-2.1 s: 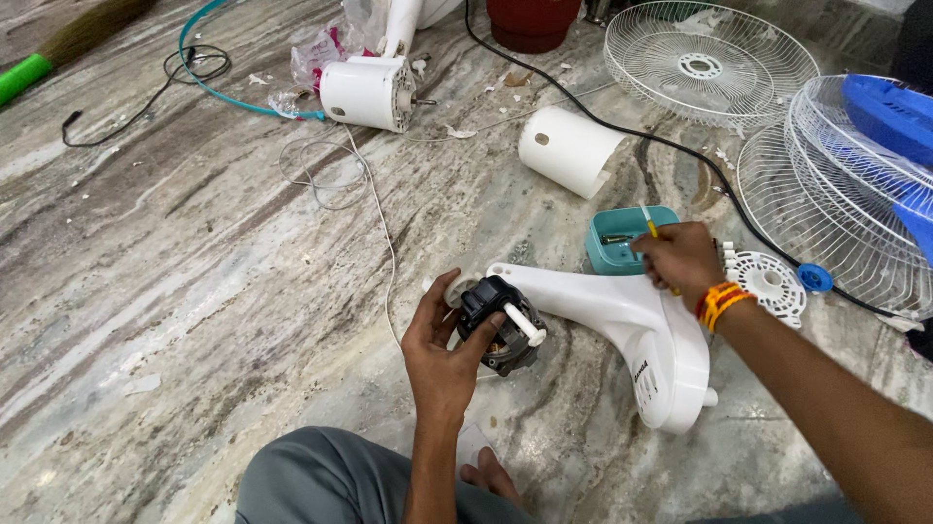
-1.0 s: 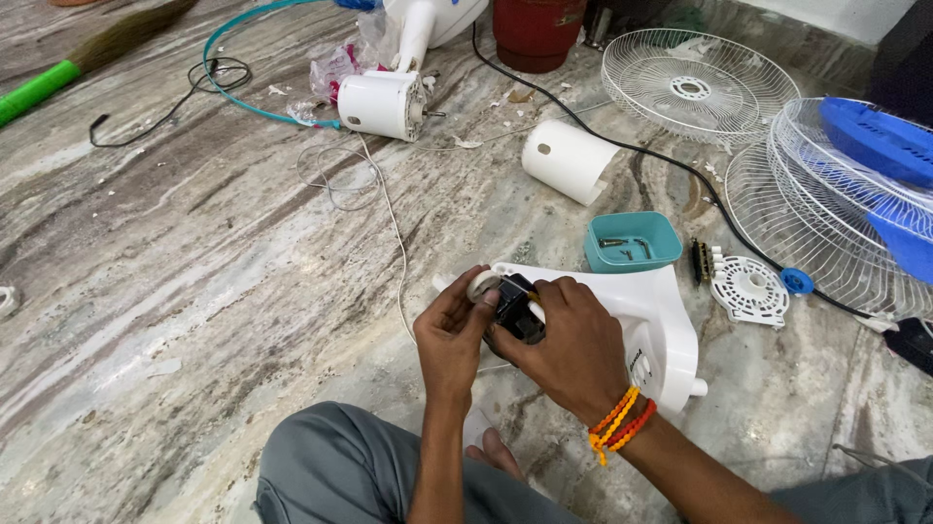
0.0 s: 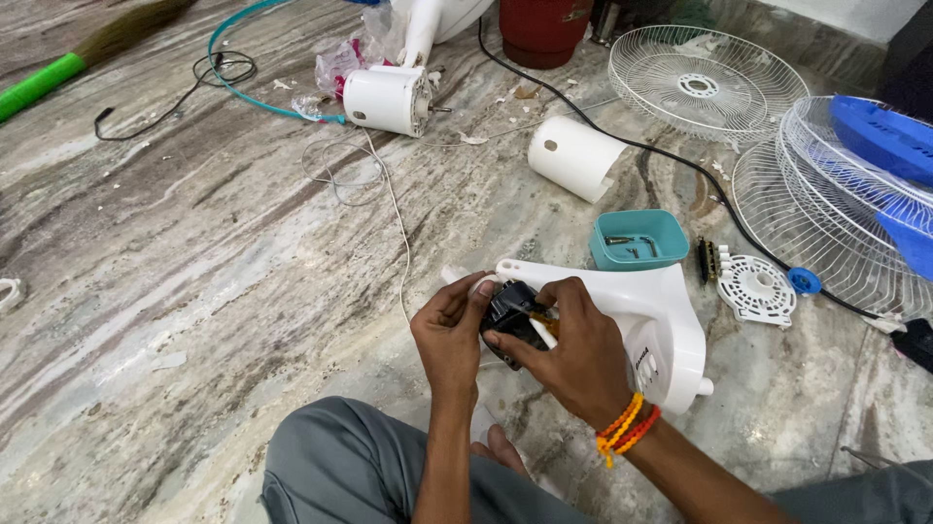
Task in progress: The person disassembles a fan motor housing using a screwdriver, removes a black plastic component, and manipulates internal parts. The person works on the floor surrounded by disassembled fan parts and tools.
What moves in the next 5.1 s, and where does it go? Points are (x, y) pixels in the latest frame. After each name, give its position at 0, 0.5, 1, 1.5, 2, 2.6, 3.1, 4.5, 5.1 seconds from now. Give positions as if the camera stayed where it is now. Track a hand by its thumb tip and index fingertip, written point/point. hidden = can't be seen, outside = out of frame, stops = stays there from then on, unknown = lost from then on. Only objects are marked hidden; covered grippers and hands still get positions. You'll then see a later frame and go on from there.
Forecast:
grey metal fan motor with black gearbox: (512, 320) (510, 325) (512, 325) (519, 325) (519, 326) (509, 314) (507, 312) (495, 309) (499, 322)
yellow-handled screwdriver: (542, 319) (571, 330) (576, 320) (576, 316) (584, 327) (630, 313) (583, 247) (526, 271) (509, 266)
black gearbox cover with white knob: (534, 323) (529, 325) (533, 327) (537, 321) (542, 324) (571, 307) (554, 247) (532, 239) (532, 239)
left hand: (485, 286)/(486, 275) (478, 287)/(477, 276) (479, 285)/(476, 276) (504, 294)/(503, 274) (519, 313)/(502, 274) (499, 292)/(482, 267) (492, 284)/(479, 267) (452, 277)/(456, 277) (454, 287)/(461, 281)
right hand: (495, 342)/(547, 305) (530, 368)/(536, 309) (535, 375)/(522, 309) (542, 365)/(539, 306) (556, 376)/(541, 308) (595, 360)/(573, 296) (554, 276)/(571, 233) (498, 283)/(493, 259) (493, 281)/(487, 273)

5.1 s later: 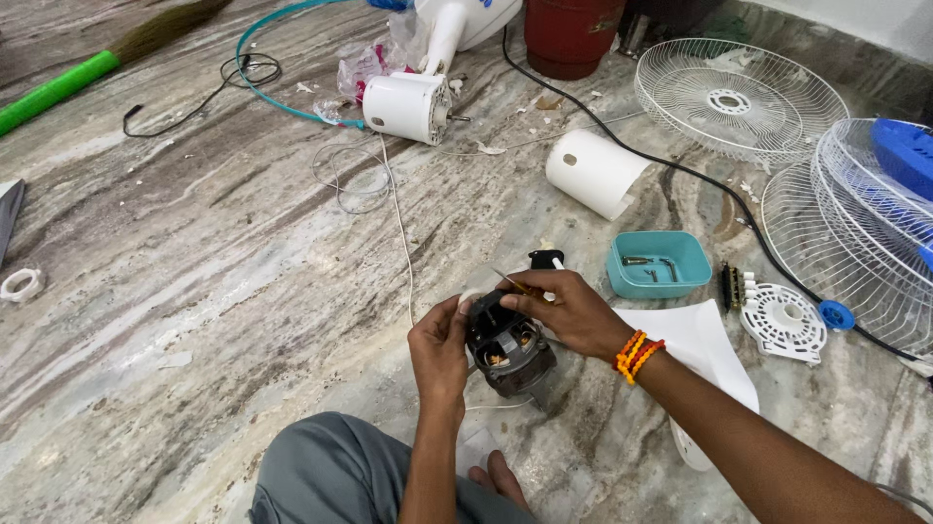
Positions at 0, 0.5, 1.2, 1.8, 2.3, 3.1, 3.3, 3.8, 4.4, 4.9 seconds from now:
grey metal fan motor with black gearbox: (509, 345) (507, 346) (539, 342) (551, 345) (581, 366) (588, 353) (589, 378) (590, 384) (571, 371) (578, 365)
yellow-handled screwdriver: (522, 288) (562, 289) (590, 388) (602, 381) (639, 352) (660, 356) (666, 358) (651, 402) (651, 407) (665, 400)
white plastic fan stand body: (682, 338) (682, 338) (682, 338) (682, 338) (709, 343) (754, 359) (792, 366) (894, 417) stops
left hand: (465, 305)/(473, 299) (463, 304)/(467, 297) (497, 321)/(510, 315) (547, 359)/(516, 320) (578, 367)/(557, 335) (600, 394)/(561, 335) (564, 415)/(581, 338) (597, 423)/(565, 336) (585, 398)/(525, 344) (591, 386)/(541, 349)
right hand: (504, 303)/(500, 294) (536, 295)/(533, 286) (549, 392)/(577, 357) (573, 393)/(590, 363) (636, 374)/(638, 355) (670, 377)/(664, 358) (689, 381)/(674, 368) (653, 422)/(651, 403) (658, 428)/(651, 416) (669, 422)/(663, 394)

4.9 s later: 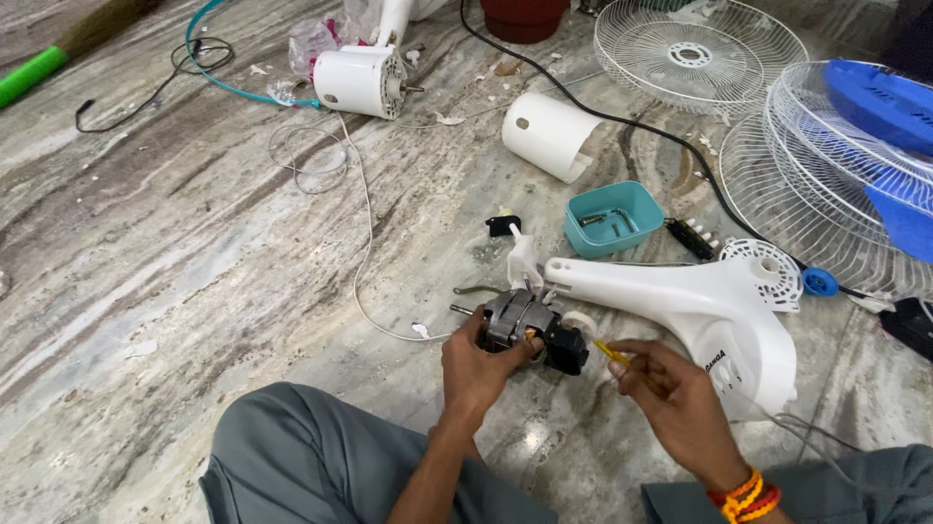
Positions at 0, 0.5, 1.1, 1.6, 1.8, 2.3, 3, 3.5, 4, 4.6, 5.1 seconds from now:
grey metal fan motor with black gearbox: (528, 326) (540, 326) (541, 328) (540, 329) (540, 330) (542, 331) (547, 332) stops
yellow-handled screwdriver: (611, 354) (623, 344) (625, 344) (625, 345) (625, 346) (607, 340) stops
left hand: (538, 345)/(494, 314) (538, 346)/(513, 306) (541, 345)/(513, 308) (543, 346)/(516, 309) (543, 346)/(522, 306) (546, 348)/(526, 307) (547, 351)/(515, 309) (554, 353)/(522, 307) (547, 347)/(529, 311) stops
right hand: (614, 375)/(610, 349) (619, 356)/(610, 339) (618, 357)/(612, 330) (614, 356)/(608, 328) (620, 357)/(609, 328) (609, 342)/(630, 366) (612, 359)/(634, 356) (616, 333)/(640, 373) (618, 349)/(627, 342) (625, 352)/(623, 317) (607, 335)/(634, 373)

